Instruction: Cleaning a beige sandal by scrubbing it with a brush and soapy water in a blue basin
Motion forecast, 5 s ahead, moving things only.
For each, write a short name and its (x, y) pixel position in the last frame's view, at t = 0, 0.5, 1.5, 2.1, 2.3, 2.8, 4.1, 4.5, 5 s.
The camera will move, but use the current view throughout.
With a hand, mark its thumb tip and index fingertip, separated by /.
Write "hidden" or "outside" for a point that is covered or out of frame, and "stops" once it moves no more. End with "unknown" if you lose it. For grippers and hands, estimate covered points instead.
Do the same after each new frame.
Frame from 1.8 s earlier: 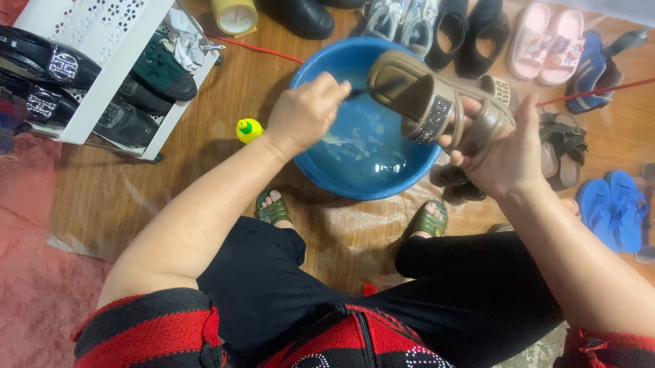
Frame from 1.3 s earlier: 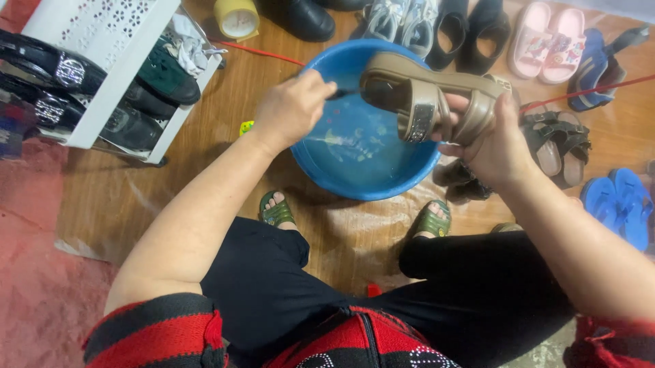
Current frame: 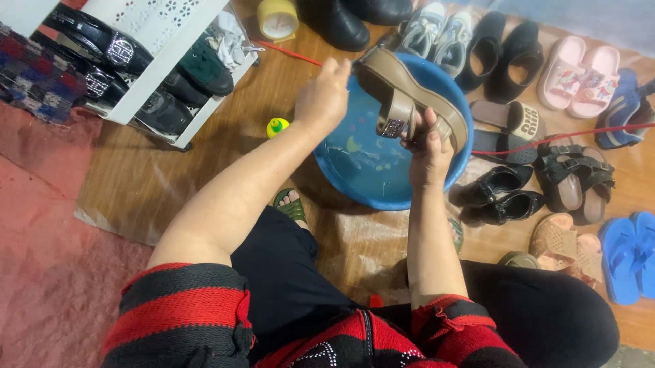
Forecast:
beige platform sandal: (412, 98) (423, 101) (429, 101) (426, 98) (429, 100) (419, 101) (423, 102) (417, 103) (417, 106)
black toothbrush: (364, 59) (377, 65) (390, 83) (412, 95) (387, 74) (406, 95) (380, 75) (405, 99) (368, 69)
left hand: (340, 85)/(346, 60) (348, 96)/(360, 76) (353, 103)/(369, 86) (371, 115)/(391, 97) (354, 100)/(367, 80) (372, 111)/(383, 97) (351, 100)/(360, 83) (370, 119)/(382, 104) (345, 90)/(347, 74)
right hand: (431, 132)/(429, 111) (449, 128)/(442, 111) (462, 131)/(446, 112) (434, 131)/(443, 112) (438, 131)/(446, 113) (444, 135)/(442, 117) (441, 135)/(441, 116) (434, 135)/(436, 116) (426, 136)/(431, 117)

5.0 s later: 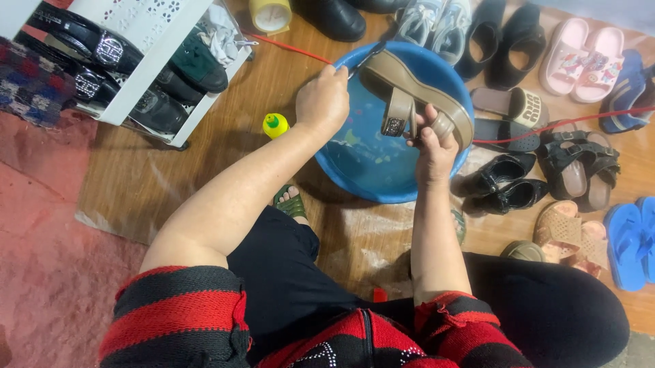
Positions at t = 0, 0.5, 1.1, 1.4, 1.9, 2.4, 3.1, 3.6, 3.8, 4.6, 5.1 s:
beige platform sandal: (416, 97) (413, 99) (414, 98) (415, 94) (415, 95) (422, 91) (463, 101) (452, 89) (450, 91) (427, 88) (410, 91)
black toothbrush: (363, 61) (356, 60) (356, 61) (357, 55) (384, 74) (407, 94) (364, 105) (362, 168) (358, 117) (408, 96) (406, 94)
left hand: (341, 84)/(343, 67) (334, 81)/(337, 65) (334, 85)/(339, 74) (333, 83)/(338, 67) (359, 100)/(367, 80) (375, 114)/(387, 95) (343, 117)/(347, 110) (344, 162)/(341, 169) (337, 127)/(337, 131) (372, 121)/(384, 101) (371, 121)/(382, 102)
right hand: (425, 128)/(430, 108) (423, 128)/(428, 109) (424, 126)/(431, 108) (425, 124)/(433, 106) (426, 126)/(433, 107) (433, 125)/(435, 104) (472, 120)/(469, 107) (466, 116)/(460, 102) (458, 119)/(456, 102) (432, 125)/(429, 99) (427, 126)/(417, 102)

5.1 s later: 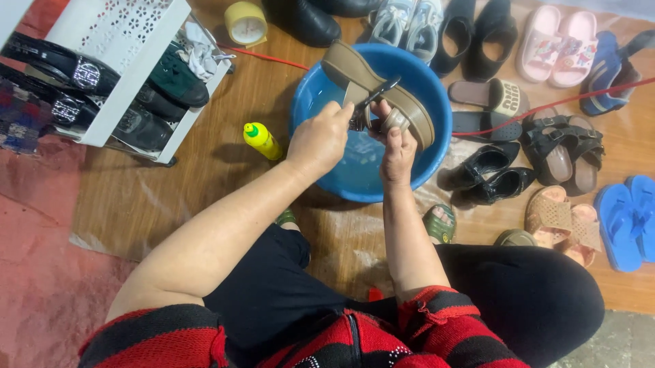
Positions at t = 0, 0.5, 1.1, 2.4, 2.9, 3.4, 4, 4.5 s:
black toothbrush: (375, 95) (398, 115) (376, 98) (398, 119) (395, 118) (347, 73) (342, 56) (318, 62)
left hand: (342, 124)/(352, 105) (360, 139)/(375, 120) (343, 125)/(354, 109) (357, 134)/(372, 120) (354, 132)/(366, 124) (315, 99)/(323, 82) (307, 97)/(315, 77) (306, 94)/(303, 72)
right hand: (397, 125)/(387, 102) (410, 133)/(380, 102) (411, 134)/(381, 102) (407, 139)/(377, 99) (406, 142)/(377, 101) (417, 140)/(381, 102) (412, 136)/(387, 104) (434, 134)/(399, 101)

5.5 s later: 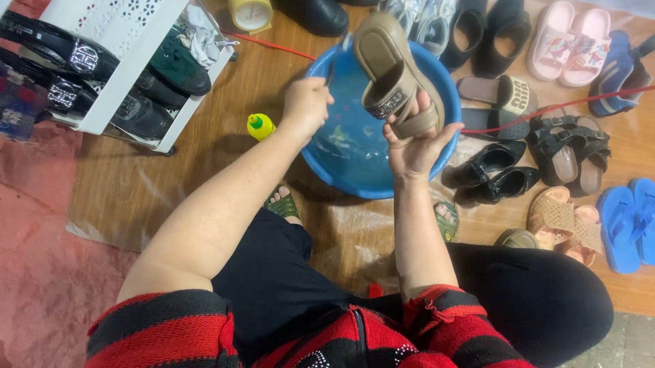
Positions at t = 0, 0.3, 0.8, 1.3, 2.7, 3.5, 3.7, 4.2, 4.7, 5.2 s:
beige platform sandal: (397, 80) (391, 83) (418, 79) (432, 80) (386, 88) (394, 86) (392, 85) (388, 80) (407, 74) (406, 79)
black toothbrush: (335, 63) (335, 63) (348, 140) (358, 148) (361, 76) (352, 61) (337, 57) (343, 52) (348, 117) (350, 49)
left hand: (323, 88)/(330, 93) (324, 93)/(327, 85) (325, 137)/(325, 143) (340, 145)/(339, 153) (331, 87)/(340, 73) (321, 78)/(328, 63) (318, 71)/(326, 57) (340, 83)/(341, 81) (355, 106)/(359, 112) (333, 76)/(333, 70)
right hand: (464, 126)/(421, 92) (458, 126)/(414, 95) (481, 128)/(443, 95) (492, 128)/(453, 96) (461, 110)/(409, 99) (475, 112)/(418, 93) (471, 114)/(419, 96) (461, 114)/(411, 94) (471, 118)/(427, 91) (405, 115)/(414, 93)

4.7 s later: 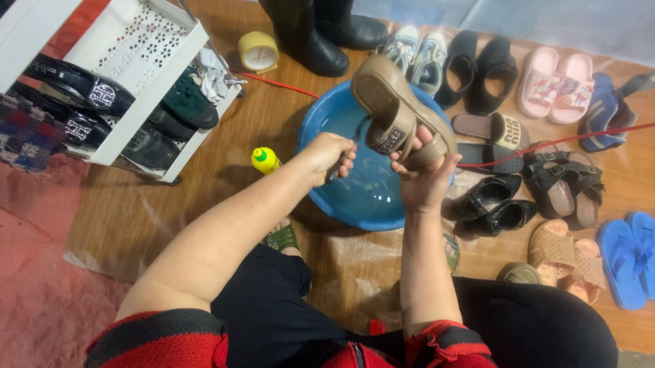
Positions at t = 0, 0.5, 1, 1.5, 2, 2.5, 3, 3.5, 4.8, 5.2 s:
black toothbrush: (346, 153) (347, 92) (356, 100) (373, 107) (397, 130) (407, 138) (388, 127) (384, 122) (333, 170) (344, 185)
left hand: (352, 143)/(356, 148) (331, 116)/(332, 110) (338, 125)/(334, 124) (349, 132)/(349, 122) (366, 146)/(368, 137) (368, 156)/(371, 156) (358, 146)/(360, 135) (355, 134)/(359, 124) (318, 177)/(313, 175) (329, 186)/(327, 192)
right hand: (463, 156)/(421, 130) (400, 152)/(408, 131) (394, 155)/(405, 131) (407, 150)/(418, 129) (396, 152)/(408, 132) (376, 161)/(390, 133) (371, 161)/(392, 129) (370, 162)/(396, 127) (406, 155)/(426, 126) (403, 154)/(416, 127)

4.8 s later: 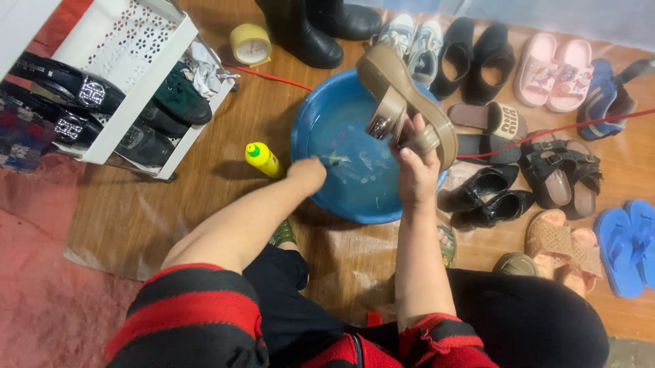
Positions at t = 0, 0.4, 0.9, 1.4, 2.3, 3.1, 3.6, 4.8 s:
beige platform sandal: (405, 104) (399, 104) (407, 102) (395, 106) (385, 108) stops
black toothbrush: (330, 164) (340, 178) (321, 121) (326, 72) (323, 75) (362, 108) (326, 83) (359, 103)
left hand: (314, 171)/(310, 169) (326, 180)/(323, 185) (302, 135)/(303, 137) (304, 106)/(306, 87) (299, 110)/(303, 90) (331, 131)/(342, 115) (313, 119)/(312, 100) (330, 129)/(335, 118)
right hand: (400, 148)/(420, 118) (397, 147)/(410, 118) (405, 146)/(418, 118) (393, 153)/(405, 122) (390, 152)/(396, 122) (390, 150)/(395, 122) (395, 150)/(400, 121) (385, 151)/(389, 123)

